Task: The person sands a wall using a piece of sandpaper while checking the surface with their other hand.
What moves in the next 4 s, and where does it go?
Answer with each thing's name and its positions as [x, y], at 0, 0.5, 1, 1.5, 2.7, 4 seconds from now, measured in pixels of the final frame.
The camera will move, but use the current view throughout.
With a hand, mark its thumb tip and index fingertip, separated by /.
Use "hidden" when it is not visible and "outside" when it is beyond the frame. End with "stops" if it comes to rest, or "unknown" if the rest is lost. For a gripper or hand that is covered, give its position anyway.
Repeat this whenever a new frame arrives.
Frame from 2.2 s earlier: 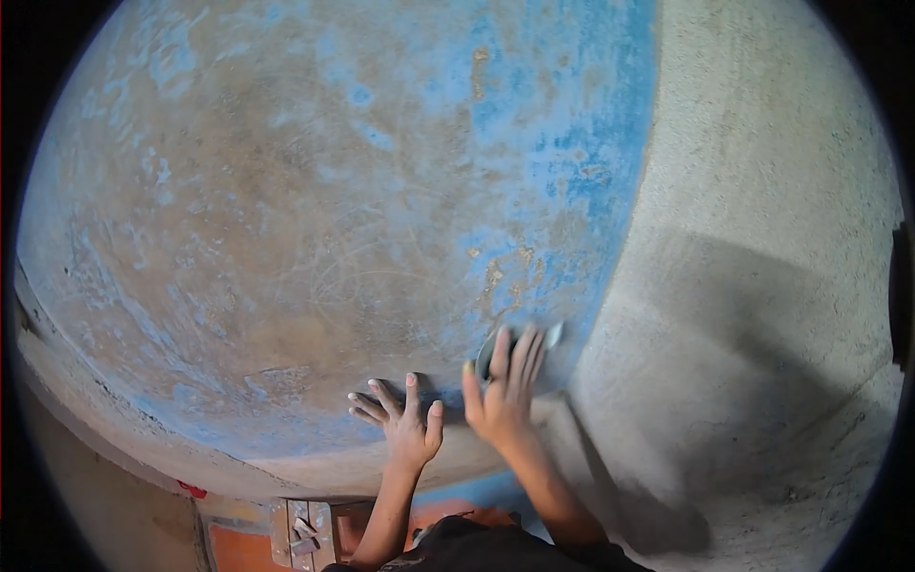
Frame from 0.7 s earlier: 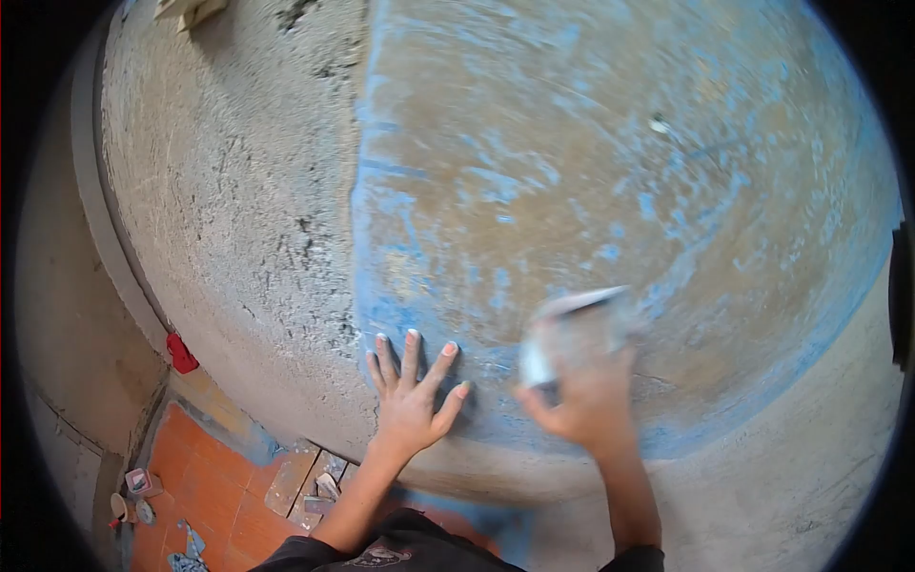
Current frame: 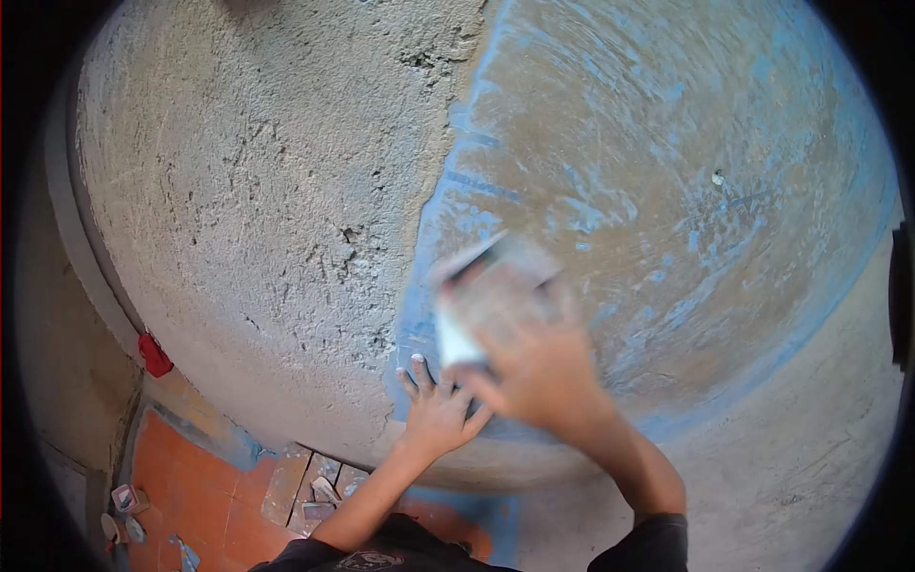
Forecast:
folded grey-green sandpaper: [489, 293] [613, 342] [551, 406] [599, 436] [662, 432] [779, 309]
left hand: [487, 406]/[484, 370] [488, 399]/[478, 360] [483, 403]/[476, 366] [494, 421]/[496, 376] [606, 435]/[627, 407] [740, 309]/[759, 274]
right hand: [459, 375]/[453, 296] [558, 381]/[593, 324] [507, 428]/[538, 396] [553, 425]/[594, 416] [639, 428]/[661, 421] [749, 335]/[783, 305]

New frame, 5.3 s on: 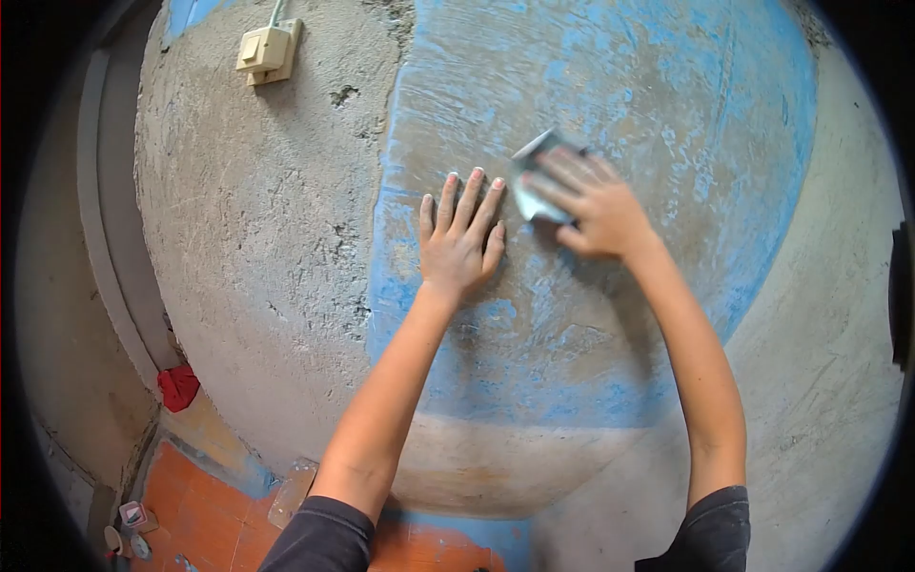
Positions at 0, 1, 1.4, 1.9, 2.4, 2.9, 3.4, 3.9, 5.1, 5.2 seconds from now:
folded grey-green sandpaper: [552, 176] [508, 219] [494, 148] [440, 132] [441, 137] [579, 188] [616, 248] [623, 313] [576, 311] [586, 261]
left hand: [498, 226]/[496, 183] [482, 249]/[466, 207] [472, 263]/[456, 226] [469, 265]/[420, 231] [468, 268]/[423, 231] [465, 266]/[426, 229] [486, 289]/[476, 246] [531, 305]/[508, 250] [495, 327]/[492, 291] [480, 312]/[476, 272]
right hand: [555, 208]/[545, 156] [511, 273]/[485, 229] [469, 194]/[469, 145] [420, 194]/[418, 129] [423, 195]/[418, 131] [545, 234]/[561, 180] [580, 289]/[596, 238] [602, 344]/[618, 302] [540, 342]/[564, 302] [542, 294]/[570, 254]

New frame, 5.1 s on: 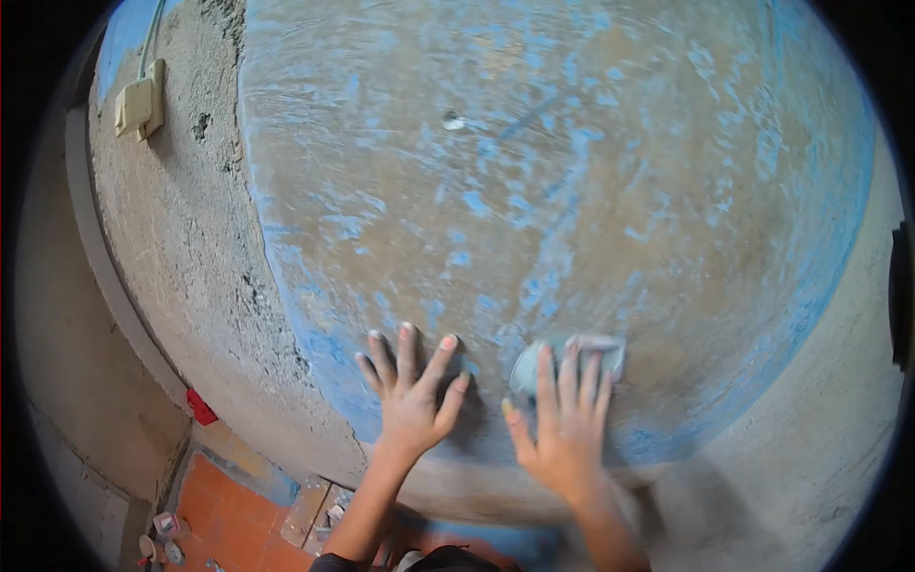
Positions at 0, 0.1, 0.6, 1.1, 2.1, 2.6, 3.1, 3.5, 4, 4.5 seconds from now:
folded grey-green sandpaper: [568, 366] [574, 299] [575, 277] [591, 300] [672, 421] [721, 403] [716, 398] [689, 395] [657, 384] [467, 322]
left hand: [458, 380]/[445, 336] [431, 365]/[416, 314] [425, 398]/[413, 347] [424, 410]/[424, 364] [549, 432]/[552, 383] [645, 434]/[650, 391] [640, 426]/[655, 392] [614, 440]/[621, 415] [522, 435]/[514, 403] [390, 434]/[383, 399]
right hand: [511, 412]/[548, 352] [499, 357]/[547, 287] [486, 316]/[558, 263] [508, 334]/[578, 291] [624, 417]/[674, 412] [682, 402]/[720, 382] [675, 402]/[708, 372] [656, 418]/[681, 382] [604, 415]/[641, 372] [415, 372]/[429, 311]

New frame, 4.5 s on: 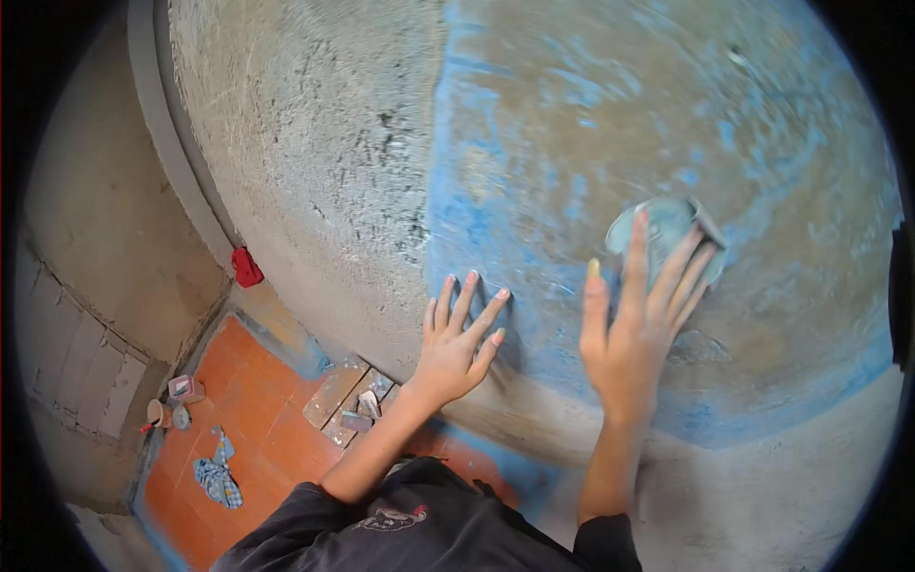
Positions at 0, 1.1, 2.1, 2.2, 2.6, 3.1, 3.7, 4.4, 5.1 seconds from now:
folded grey-green sandpaper: [665, 243] [553, 379] [703, 429] [703, 425] [713, 429] [714, 427] [800, 409] hidden hidden
left hand: [496, 336]/[501, 295] [486, 363]/[496, 321] [637, 404]/[658, 365] [655, 407]/[675, 368] [683, 424]/[700, 391] [677, 413]/[690, 384] [694, 435]/[717, 404] unknown
right hand: [586, 276]/[628, 217] [520, 373]/[559, 365] [675, 403]/[703, 410] [675, 409]/[707, 411] [692, 424]/[719, 416] [693, 425]/[719, 416] [783, 402]/[804, 394] unknown

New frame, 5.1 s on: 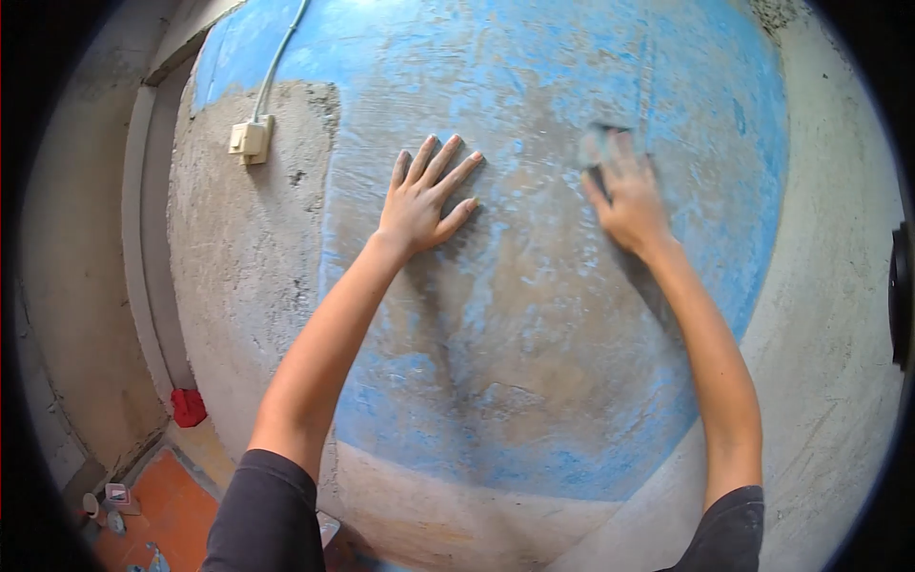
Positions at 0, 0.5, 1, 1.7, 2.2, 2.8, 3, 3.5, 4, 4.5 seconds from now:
folded grey-green sandpaper: [608, 150] [506, 154] [463, 202] [533, 190] [522, 162] [452, 213] [459, 198] [447, 216] [442, 232] [444, 234]
left hand: [472, 200]/[477, 156] [405, 248]/[411, 205] unknown
right hand: [591, 180]/[590, 136] [490, 210]/[467, 163] [463, 235]/[439, 196] [515, 243]/[502, 198] [506, 207]/[488, 163] [461, 260]/[430, 222] [468, 229]/[442, 186] [454, 241]/[433, 204] [453, 257]/[425, 220] [435, 276]/[421, 236]

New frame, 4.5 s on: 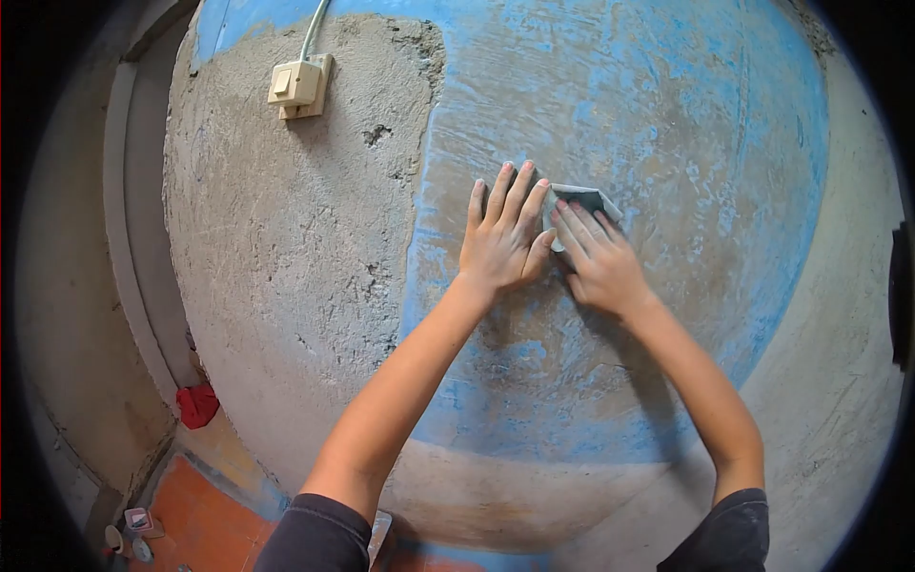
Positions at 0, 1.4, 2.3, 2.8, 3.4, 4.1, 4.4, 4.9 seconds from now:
folded grey-green sandpaper: [580, 216] [561, 191] [473, 174] [491, 162] [547, 202] [650, 240] [708, 265] [718, 343]
left hand: [549, 232]/[539, 180] [518, 252]/[507, 206] [493, 326]/[485, 289] [492, 325]/[483, 288] [491, 324]/[483, 286] [502, 326]/[492, 287] [560, 348]/[533, 301] [656, 375]/[643, 333]
right hand: [566, 260]/[556, 217] [563, 227]/[547, 183] [467, 229]/[440, 194] [485, 208]/[465, 168] [530, 249]/[511, 208] [621, 279]/[627, 238] [670, 285]/[688, 251] [698, 362]/[711, 334]

